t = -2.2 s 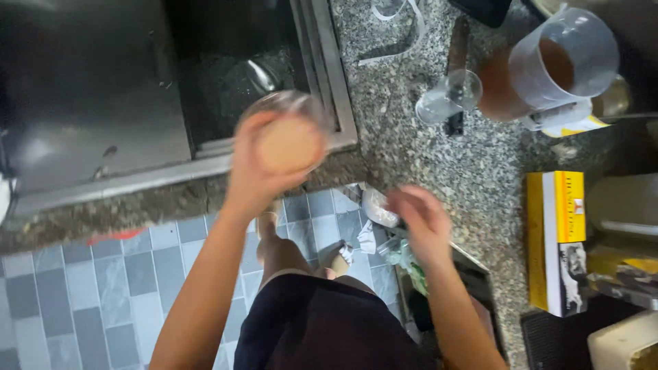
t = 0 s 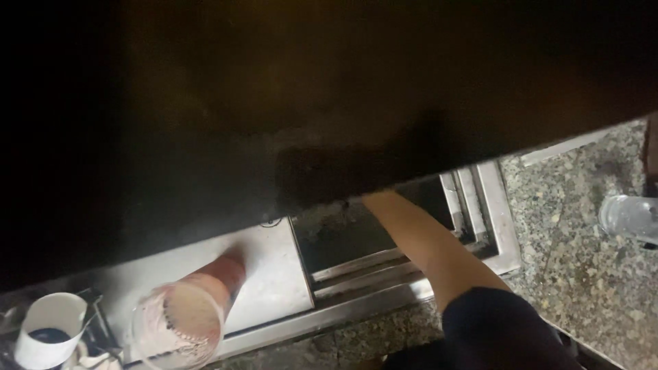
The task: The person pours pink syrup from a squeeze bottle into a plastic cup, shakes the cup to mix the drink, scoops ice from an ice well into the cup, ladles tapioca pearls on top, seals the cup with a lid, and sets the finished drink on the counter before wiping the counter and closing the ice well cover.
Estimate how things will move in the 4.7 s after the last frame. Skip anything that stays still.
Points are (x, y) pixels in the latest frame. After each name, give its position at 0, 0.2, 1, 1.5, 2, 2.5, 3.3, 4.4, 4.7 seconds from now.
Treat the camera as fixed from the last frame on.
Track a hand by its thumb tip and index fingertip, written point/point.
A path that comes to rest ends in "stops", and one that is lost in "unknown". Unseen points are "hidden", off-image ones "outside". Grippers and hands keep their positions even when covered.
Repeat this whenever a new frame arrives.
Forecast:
clear plastic cup of milk tea: (190, 311) (190, 311) (190, 311) (190, 311) (190, 311) (190, 311) (190, 311) (198, 293) (187, 286)
metal ice scoop: hidden (316, 190) (416, 282) (433, 311) (460, 350) (458, 346) (449, 328) outside outside
right hand: (340, 178)/(334, 166) (345, 182)/(336, 170) (397, 247)/(404, 243) (395, 250)/(407, 230) (396, 253)/(408, 241) (405, 252)/(417, 242) (436, 266)/(427, 256) (472, 292)/(463, 282) (468, 291)/(458, 273)

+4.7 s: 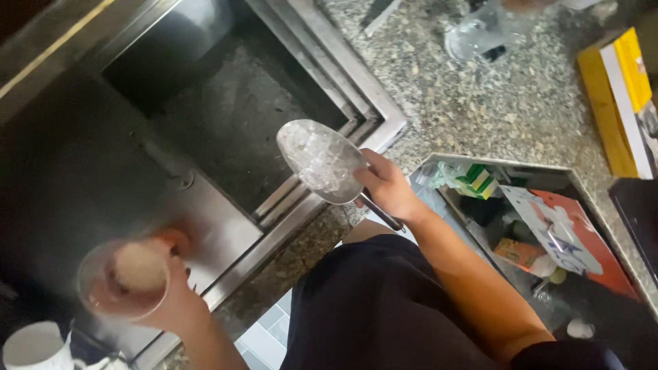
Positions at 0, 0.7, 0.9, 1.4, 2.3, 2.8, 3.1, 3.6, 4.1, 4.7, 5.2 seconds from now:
clear plastic cup of milk tea: (134, 273) (213, 220) (228, 217) (233, 216) (197, 236) (84, 328) (76, 315) (113, 312) stops
metal ice scoop: (329, 168) (340, 177) (343, 176) (350, 167) (356, 143) (267, 109) (270, 118) (264, 135) (244, 145) (298, 136) (318, 138)
left hand: (181, 260)/(108, 283) (266, 213)/(203, 186) (268, 215)/(214, 183) (284, 216)/(221, 183) (259, 225)/(199, 202) (168, 292)/(93, 307) (147, 288)/(102, 295) (166, 288)/(120, 301) (185, 321)/(142, 324) (256, 181)/(177, 145) (283, 167)/(241, 138)
right hand: (355, 174)/(347, 165) (336, 183)/(338, 182) (336, 184)/(332, 178) (330, 182)/(332, 184) (333, 173)/(319, 132) (234, 123)/(213, 105) (218, 114)/(218, 103) (181, 130)/(185, 120) (218, 145)/(219, 140) (274, 161)/(262, 158) (308, 172)/(301, 166)

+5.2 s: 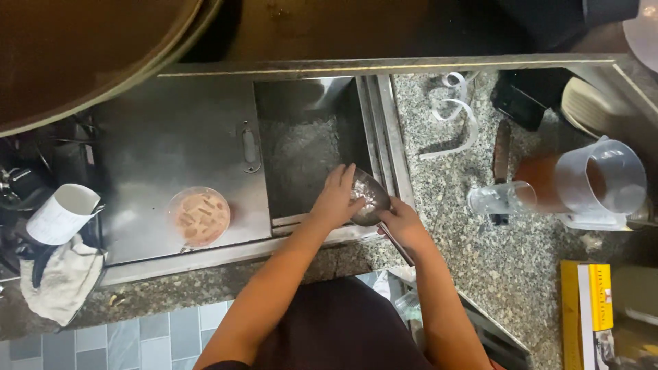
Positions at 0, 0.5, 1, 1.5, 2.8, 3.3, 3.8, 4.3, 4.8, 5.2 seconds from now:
clear plastic cup of milk tea: (202, 216) (202, 216) (202, 216) (202, 216) (220, 214) (325, 246) (433, 280) (544, 314) (550, 311) (557, 313)
metal ice scoop: (371, 202) (369, 198) (376, 195) (318, 184) (310, 175) (310, 175) hidden hidden hidden hidden
left hand: (363, 201)/(350, 165) (361, 200)/(341, 171) (346, 204)/(349, 170) (259, 201)/(254, 173) (248, 230)/(242, 211) unknown
right hand: (380, 214)/(375, 208) (376, 208)/(379, 203) (375, 211)/(371, 212) (316, 203)/(310, 196) (361, 220)/(368, 195) outside outside outside outside outside

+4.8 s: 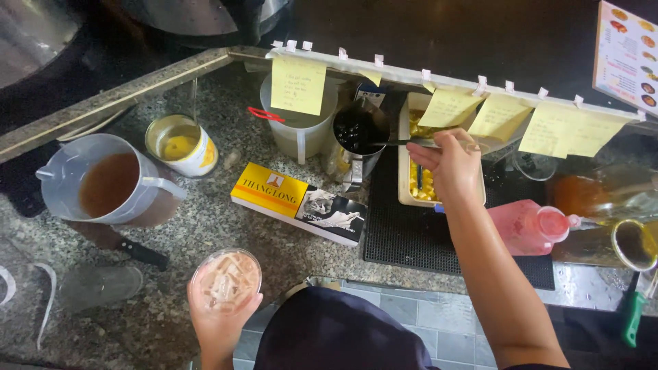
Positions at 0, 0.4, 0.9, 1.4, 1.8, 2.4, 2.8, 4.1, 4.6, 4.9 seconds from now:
clear plastic cup of milk tea: (226, 281) (228, 277) (232, 273) (232, 271) (231, 274) (250, 251) (276, 221) (255, 234) stops
long-handled metal ladle: (396, 143) (408, 144) (415, 140) (412, 139) (407, 138) (418, 132) (420, 134) (408, 140) (411, 138) (406, 136)
left hand: (258, 296)/(213, 265) (259, 289)/(214, 260) (261, 287)/(216, 257) (260, 284)/(215, 256) (261, 286)/(216, 257) (280, 268)/(235, 233) (304, 242)/(263, 202) (283, 252)/(242, 218) stops
right hand: (440, 135)/(437, 138) (452, 139)/(452, 140) (450, 139)/(450, 138) (436, 141)/(436, 140) (440, 136)/(441, 134) (455, 131)/(455, 130) (456, 134)/(457, 135) (438, 146)/(440, 147) (446, 143)/(447, 146) (438, 139)/(438, 141)

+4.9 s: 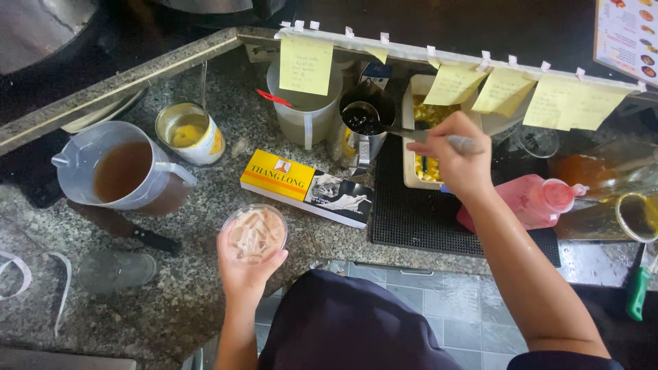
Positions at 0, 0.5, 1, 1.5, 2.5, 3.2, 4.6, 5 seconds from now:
clear plastic cup of milk tea: (254, 234) (252, 234) (252, 233) (255, 228) (338, 152) (336, 132) (362, 128) (366, 126)
long-handled metal ladle: (403, 132) (391, 151) (390, 150) (404, 132) (429, 117) (450, 96) (461, 118) (465, 112)
left hand: (283, 252)/(240, 220) (282, 251)/(239, 220) (281, 250)/(238, 219) (284, 245)/(239, 213) (362, 177)/(330, 133) (361, 152)/(325, 114) (384, 159)/(352, 109) (389, 159)/(355, 107)
right hand: (436, 135)/(437, 136) (398, 166)/(401, 164) (399, 166)/(400, 163) (432, 134)/(431, 135) (468, 116)/(471, 114) (514, 87)/(517, 82) (525, 129)/(522, 129) (540, 125)/(538, 125)

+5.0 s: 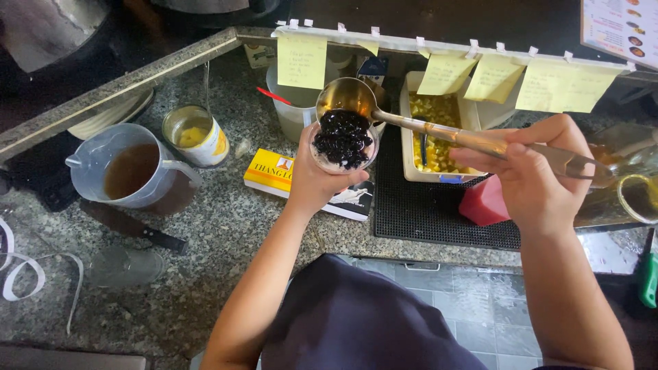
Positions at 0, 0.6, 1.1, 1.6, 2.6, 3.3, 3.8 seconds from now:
clear plastic cup of milk tea: (343, 144) (346, 143) (345, 141) (350, 142) (356, 138) (302, 145) (279, 155)
long-handled metal ladle: (440, 132) (456, 126) (476, 110) (485, 116) (486, 118) (415, 125) (371, 112)
left hand: (367, 178)/(334, 125) (369, 177)/(335, 119) (366, 177)/(337, 116) (368, 181)/(344, 114) (372, 179)/(349, 111) (316, 191)/(300, 117) (287, 206)/(280, 118)
right hand: (518, 146)/(516, 147) (538, 142)/(537, 141) (582, 97)/(567, 114) (579, 121)/(571, 126) (600, 114)/(580, 127) (451, 120)/(450, 128) (359, 121)/(365, 123)

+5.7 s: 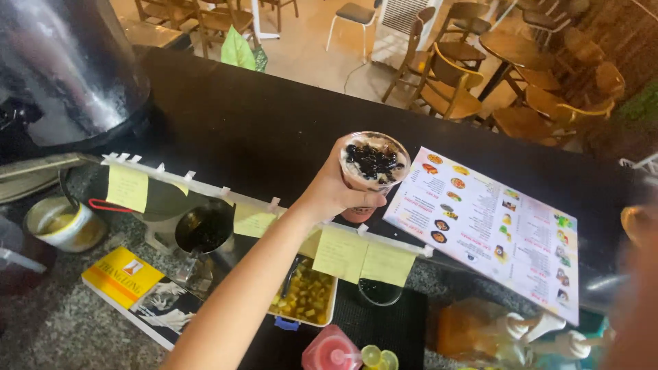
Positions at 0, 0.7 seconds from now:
clear plastic cup of milk tea: (370, 177) (399, 204)
left hand: (381, 203)/(365, 138) (374, 170)/(379, 175)
right hand: (550, 129)/(573, 100) (402, 170)/(411, 142)

